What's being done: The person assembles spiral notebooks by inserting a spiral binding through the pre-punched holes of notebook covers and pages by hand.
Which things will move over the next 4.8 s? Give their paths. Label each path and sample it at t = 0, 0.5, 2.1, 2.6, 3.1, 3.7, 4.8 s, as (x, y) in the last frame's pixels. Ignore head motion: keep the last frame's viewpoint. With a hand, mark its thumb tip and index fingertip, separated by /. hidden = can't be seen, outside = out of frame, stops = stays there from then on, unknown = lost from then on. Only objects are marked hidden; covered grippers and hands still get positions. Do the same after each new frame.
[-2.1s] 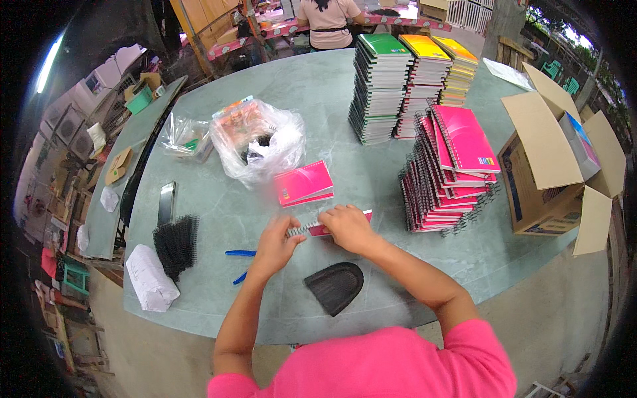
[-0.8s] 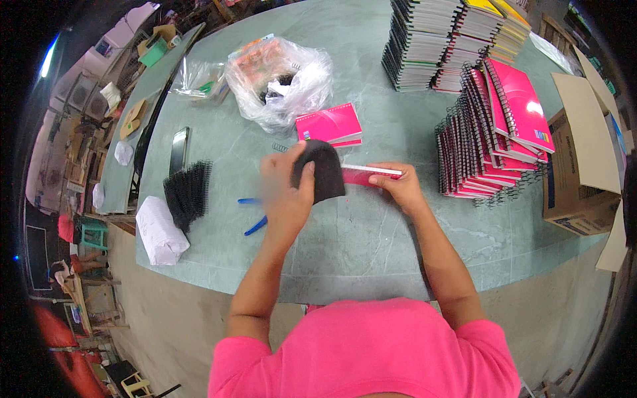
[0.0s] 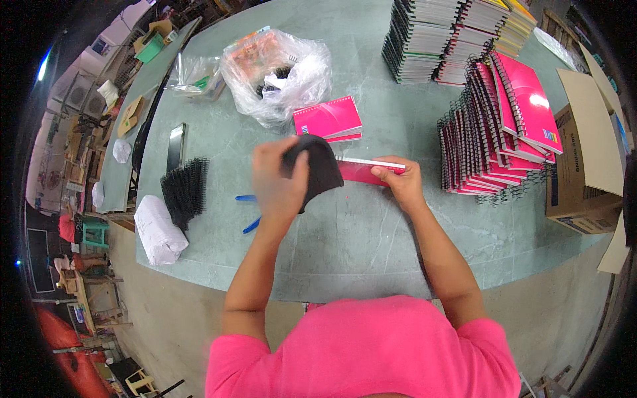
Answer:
black rubber pad: (317, 169) (316, 168) (355, 242) stops
pink notebook: (364, 171) (358, 178) (366, 183) (351, 181) (347, 186) (489, 19) (531, 103)
pink notebook: (327, 117) (327, 117) (327, 117) (327, 117) (327, 117) (327, 117) (364, 160)
black spiral coil: (336, 157) (353, 170) (354, 182) (345, 178) (343, 187) hidden (554, 120)
left hand: (315, 165)/(309, 148) (317, 163)/(311, 148) (369, 186)/(370, 170) (379, 189)/(381, 178) (380, 188)/(376, 178) (482, 81)/(502, 45) (334, 177)/(332, 166)
right hand: (371, 171)/(372, 166) (364, 180)/(362, 172) (360, 188)/(355, 179) (364, 187)/(358, 178) (362, 185)/(359, 179) (382, 167)/(375, 155) (375, 159)/(368, 150)

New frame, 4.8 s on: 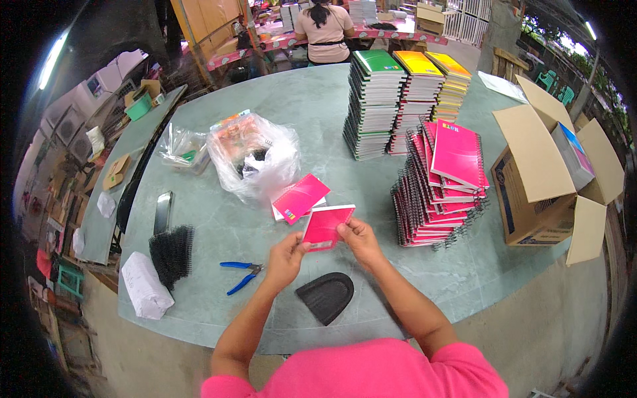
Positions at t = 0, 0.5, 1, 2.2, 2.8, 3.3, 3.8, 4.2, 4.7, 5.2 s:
black rubber pad: (326, 297) (326, 297) (326, 297) (326, 297) (326, 297) (332, 298) (288, 234) (307, 259) (318, 253) (330, 254)
pink notebook: (327, 227) (329, 239) (330, 239) (323, 245) (328, 241) (322, 237) (327, 236) stops
black spiral coil: hidden hidden (190, 246) (291, 246) (293, 246) (296, 231) (306, 228) (296, 229) (313, 226) (319, 228)
left hand: (304, 244)/(303, 235) (198, 261)/(191, 262) (186, 245)/(182, 244) (297, 247)/(294, 242) (295, 255)/(291, 250) (322, 275)/(321, 256) (287, 239)/(285, 220) (298, 243)/(299, 226) (308, 240)/(309, 224) (318, 237)/(321, 222)
right hand: (338, 226)/(331, 220) (330, 238)/(333, 238) (329, 238)/(330, 233) (319, 247)/(317, 241) (303, 247)/(304, 237) (339, 235)/(341, 227) (336, 237)/(333, 229) (334, 240)/(331, 234) (332, 245)/(328, 236) (334, 242)/(325, 234)

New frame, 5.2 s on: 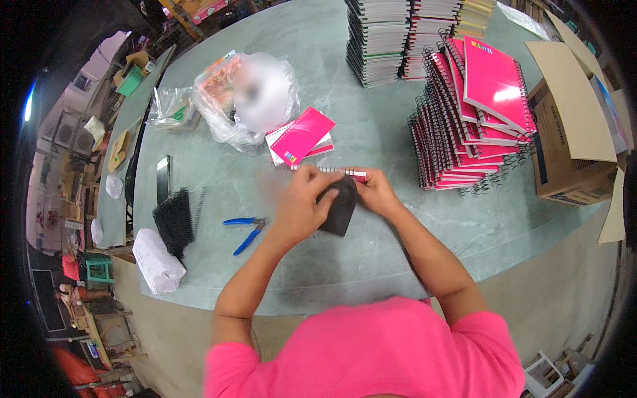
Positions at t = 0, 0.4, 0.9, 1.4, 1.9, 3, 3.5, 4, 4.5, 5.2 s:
black rubber pad: (338, 205) (341, 251) stops
pink notebook: (338, 176) (331, 183) (332, 186) (325, 184) (333, 193) (509, 82) stops
pink notebook: (302, 136) (302, 136) (302, 136) (302, 136) (302, 136) (299, 133) (336, 162) (339, 185) (341, 191) (345, 184)
black spiral coil: (326, 170) (326, 178) (322, 182) (316, 179) (329, 190) (479, 70) stops
black spiral coil: (199, 211) (199, 211) (199, 211) (199, 211) (199, 211) (199, 211) (199, 211) (199, 211) (199, 211) (191, 197)
left hand: (325, 183)/(326, 164) (352, 218)/(350, 201) (358, 190)/(358, 175) (355, 188)/(359, 173) (335, 191)/(334, 180) (307, 158)/(298, 141) (328, 179)/(319, 159) (333, 193)/(324, 184) (334, 202)/(329, 192) (197, 209)/(191, 206)
right hand: (346, 184)/(336, 176) (341, 187)/(333, 177) (344, 190)/(337, 182) (348, 188)/(344, 186) (333, 197)/(330, 187) (337, 192)/(336, 185) (348, 171)/(345, 156) (348, 185)/(349, 170) (331, 195)/(329, 183) (333, 185)/(333, 177)

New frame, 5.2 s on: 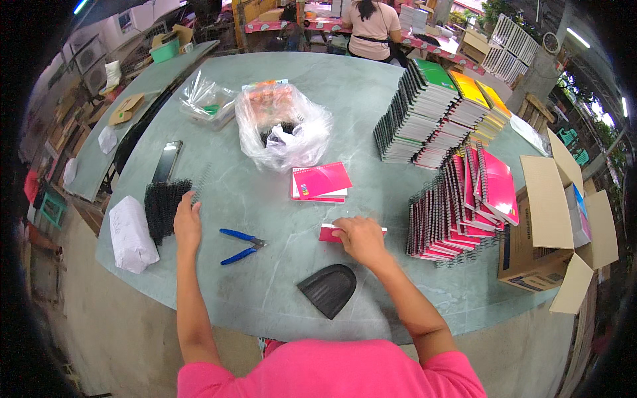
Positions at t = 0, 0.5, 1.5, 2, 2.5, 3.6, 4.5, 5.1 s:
black rubber pad: (329, 290) (329, 290) (329, 290) (329, 290) (329, 290) (329, 228) (348, 261) (337, 297)
pink notebook: (346, 233) (343, 232) (346, 235) (348, 233) (351, 231) (354, 232) (355, 234) (360, 240)
black spiral coil: (197, 191) (254, 191) (313, 229) (312, 229) (297, 224) hidden (323, 222) (351, 236)
left hand: (197, 205)/(192, 200) (256, 196)/(255, 184) (316, 221)/(314, 225) (310, 229)/(304, 230) (311, 231)/(306, 223) (322, 225)/(325, 208) (343, 241)/(344, 225) (347, 239)/(346, 226)
right hand: (336, 231)/(339, 224) (335, 229)/(335, 222) (333, 234)/(329, 229) (324, 231)/(326, 221) (326, 228)/(324, 216) (354, 237)/(350, 229) (352, 240)/(346, 231) (354, 242)/(353, 229)

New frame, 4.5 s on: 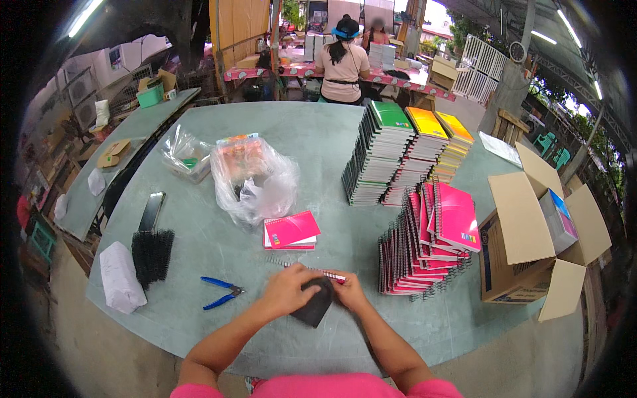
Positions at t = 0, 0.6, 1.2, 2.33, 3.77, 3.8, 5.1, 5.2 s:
black rubber pad: (315, 301) (309, 335) stops
pink notebook: (324, 277) (324, 281) (316, 283) (327, 278) (327, 283) (326, 282) (302, 275) (303, 275)
black spiral coil: (297, 267) (321, 279) (307, 277) (312, 268) (313, 276) (312, 276) (300, 269) (302, 270)
left hand: (312, 283)/(312, 269) (315, 282)/(314, 270) (376, 163)/(375, 134) (329, 279)/(327, 270) (330, 282)/(328, 274) (329, 282)/(327, 273) (339, 282)/(339, 276) (339, 282)/(340, 276)
right hand: (325, 282)/(318, 274) (325, 284)/(323, 272) (338, 285)/(334, 278) (342, 281)/(342, 273) (341, 283)/(337, 279) (341, 282)/(337, 279) (337, 281)/(336, 279) (335, 281)/(336, 278)

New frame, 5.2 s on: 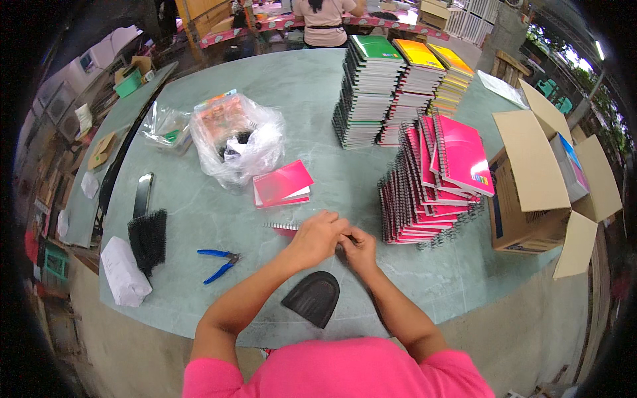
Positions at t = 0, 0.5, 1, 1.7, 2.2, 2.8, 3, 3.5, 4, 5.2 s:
pink notebook: (302, 233) (335, 209) (459, 140) (460, 150) stops
pink notebook: (283, 183) (283, 183) (283, 183) (279, 182) (305, 212) (313, 239) (314, 242) (305, 248) (312, 236) (303, 237)
black spiral coil: (298, 228) (337, 193) (400, 177) (484, 156) stops
left hand: (339, 237)/(339, 230) (294, 211)/(294, 197) (467, 187)/(492, 173) (272, 202)/(269, 189) (303, 234)/(304, 226) (309, 244)/(302, 233) (313, 249)/(308, 240) (232, 248)/(225, 235) (166, 243)/(157, 242) (153, 217)/(146, 213)
right hand: (336, 236)/(337, 232) (370, 212)/(364, 203) (346, 235)/(337, 238) (340, 239)/(334, 244) (332, 226)/(329, 218) (322, 237)/(328, 227) (322, 237)/(325, 234) (303, 250)/(304, 246) (311, 240)/(308, 236) (302, 236)/(303, 231)

